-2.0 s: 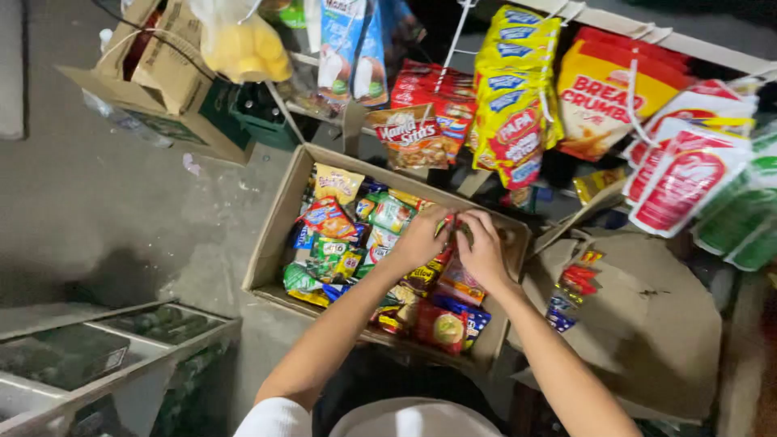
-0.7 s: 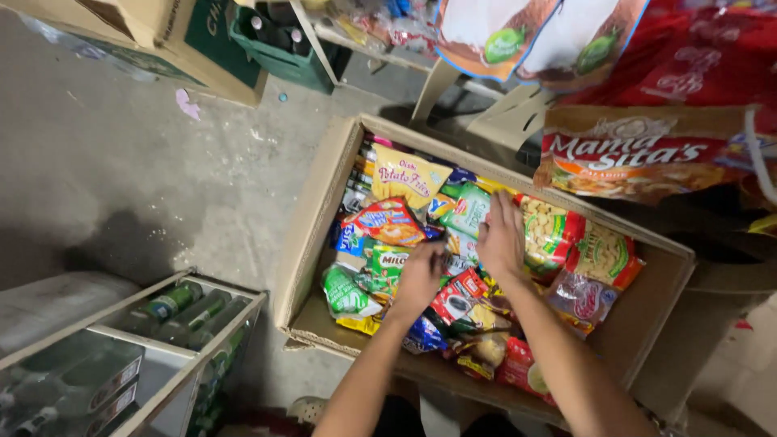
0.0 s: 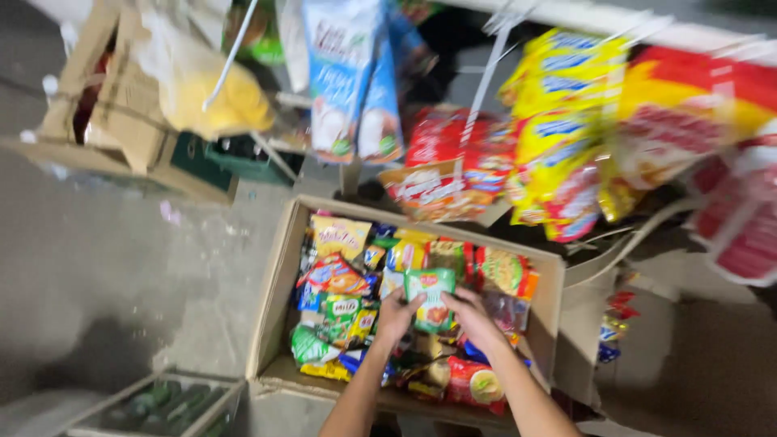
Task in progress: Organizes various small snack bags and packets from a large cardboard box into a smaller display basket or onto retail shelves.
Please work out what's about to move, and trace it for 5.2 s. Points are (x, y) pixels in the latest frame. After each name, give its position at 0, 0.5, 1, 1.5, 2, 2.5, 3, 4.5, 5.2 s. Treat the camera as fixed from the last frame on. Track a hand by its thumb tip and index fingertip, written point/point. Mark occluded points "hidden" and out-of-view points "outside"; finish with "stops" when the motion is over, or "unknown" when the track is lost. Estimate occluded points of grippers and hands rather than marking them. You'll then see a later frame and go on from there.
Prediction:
green pineapple tidbits pouch: (430, 300) (511, 315) (578, 327) (682, 328) (708, 218) outside outside outside hidden
left hand: (424, 297)/(422, 288) (505, 298)/(501, 290) (588, 303)/(582, 291) (694, 308)/(684, 305) (725, 193)/(699, 192) unknown
right hand: (444, 295)/(453, 288) (521, 293)/(515, 287) (593, 303)/(586, 292) (703, 315)/(689, 300) outside unknown

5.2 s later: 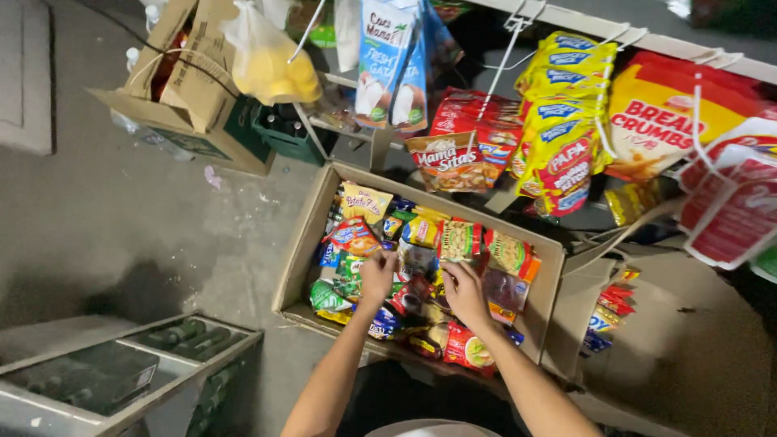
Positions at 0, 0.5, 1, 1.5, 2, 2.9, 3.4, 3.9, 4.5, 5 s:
red Crispy Fry packet: (354, 237) (354, 237) (357, 234) (427, 212) (470, 173) (480, 142) (481, 159) stops
left hand: (396, 252)/(395, 261) (347, 267)/(345, 249) (340, 236)/(344, 230) (418, 203)/(413, 207) (454, 146)/(452, 149) (470, 119)/(448, 120) (418, 204)/(402, 195) (387, 286)/(381, 278) (372, 268)/(362, 251) (374, 265)/(369, 254)
right hand: (443, 272)/(442, 263) (392, 269)/(392, 259) (365, 253)/(366, 245) (445, 218)/(451, 213) (493, 164)/(496, 148) (486, 167)/(492, 125) (473, 249)/(476, 222) (450, 296)/(447, 282) (402, 262)/(400, 251) (416, 266)/(410, 251)

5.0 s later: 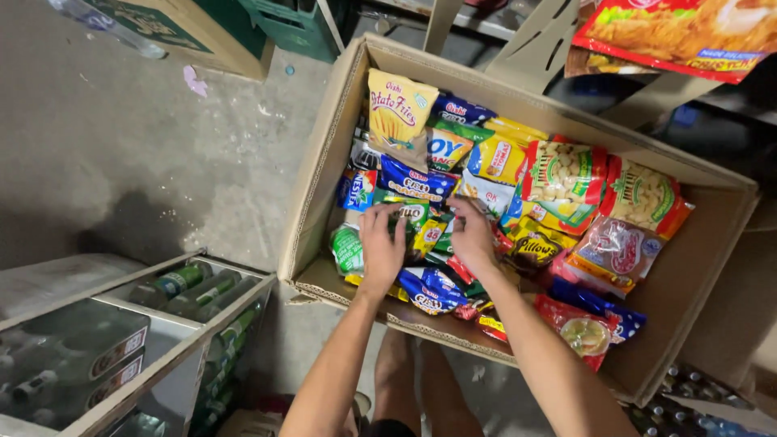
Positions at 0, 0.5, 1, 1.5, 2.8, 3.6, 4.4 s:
yellow Blend 45 coffee sachet: (429, 235) (427, 239) (588, 285) outside hidden hidden hidden
left hand: (400, 223)/(393, 207) (430, 238)/(426, 229) (534, 239)/(523, 227) outside/(766, 230) unknown
right hand: (457, 222)/(450, 201) (434, 236)/(436, 231) (544, 243)/(539, 232) outside unknown

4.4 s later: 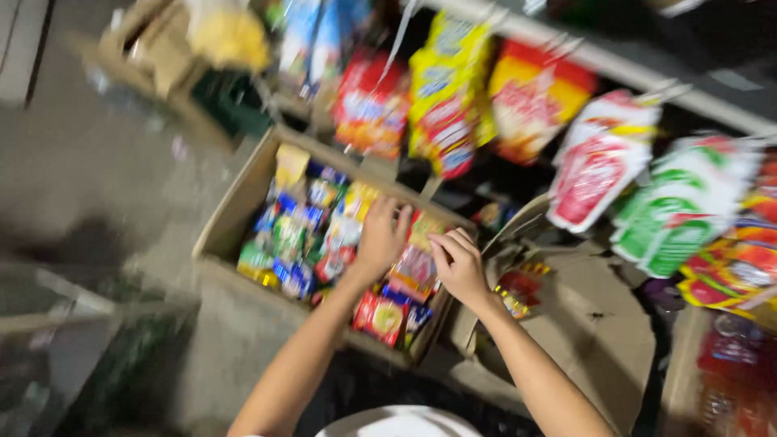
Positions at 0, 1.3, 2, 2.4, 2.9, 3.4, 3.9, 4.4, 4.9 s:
red Premium Classic coffee sachet: (335, 263) (337, 242) (513, 198) outside outside outside outside outside hidden
left hand: (408, 210)/(405, 207) (337, 226)/(331, 232) (531, 157)/(528, 153) outside outside outside outside (754, 86)/outside (372, 213)/(372, 208)
right hand: (434, 245)/(431, 239) (353, 235)/(357, 239) (554, 168)/(546, 166) outside outside outside outside (762, 162)/outside (408, 231)/(411, 227)

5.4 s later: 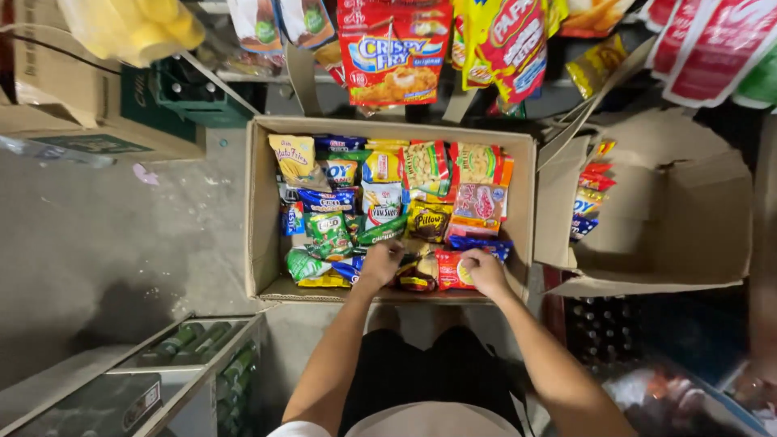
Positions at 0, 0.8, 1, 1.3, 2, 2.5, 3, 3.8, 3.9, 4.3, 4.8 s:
red snack bag with round picture: (456, 269) (469, 268) (536, 269) (626, 260) (571, 237) (581, 236) (591, 239) (617, 245) (617, 245) hidden hidden
blue Oishi fish crackers bag: (483, 248) (483, 248) (483, 248) (483, 248) (483, 248) (483, 248) (502, 259) (512, 237) (534, 234) (628, 237) (595, 240)
left hand: (401, 252)/(401, 247) (469, 279)/(466, 244) (527, 268)/(525, 249) (612, 257)/(607, 231) (552, 243)/(544, 234) (561, 234)/(560, 218) (510, 246)/(507, 236) (504, 225)/(490, 220) (516, 219)/(505, 213) (612, 209)/(600, 215) (583, 222)/(566, 220)
right hand: (467, 258)/(462, 254) (477, 270)/(479, 266) (538, 262)/(541, 249) (617, 270)/(617, 241) (566, 228)/(559, 228) (575, 221)/(568, 224) (562, 237)/(564, 229) (518, 224)/(520, 208) (542, 217)/(552, 195) (662, 210)/(641, 217) (617, 237)/(610, 237)

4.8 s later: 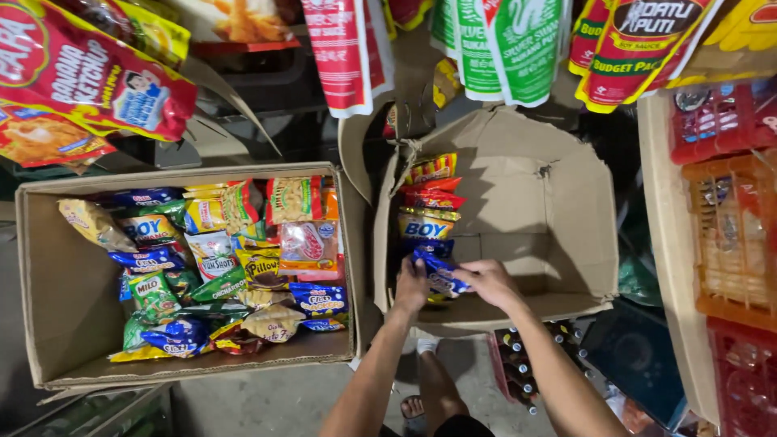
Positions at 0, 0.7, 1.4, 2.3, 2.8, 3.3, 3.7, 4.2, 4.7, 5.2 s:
blue Oishi fish crackers bag: (439, 274) (433, 285) (453, 282) (420, 281) stops
beige Oishi potato fries bag: (273, 323) (273, 323) (273, 323) (272, 317) (286, 297) (278, 285) (424, 257) (502, 207) (484, 170) (474, 154)
left hand: (423, 256)/(417, 254) (408, 262)/(422, 255) (430, 248)/(443, 250) (256, 268)/(258, 258) (267, 274)/(265, 262) (268, 283)/(258, 280) (410, 255)/(388, 230) (485, 213)/(470, 202) (483, 183)/(453, 167) (478, 170)/(463, 160)
right hand: (457, 270)/(456, 269) (445, 265)/(448, 263) (455, 264)/(451, 261) (281, 307)/(266, 283) (296, 305)/(289, 283) (301, 266)/(302, 247) (466, 229)/(464, 220) (517, 206)/(509, 207) (497, 174)/(497, 177) (486, 171)/(489, 157)

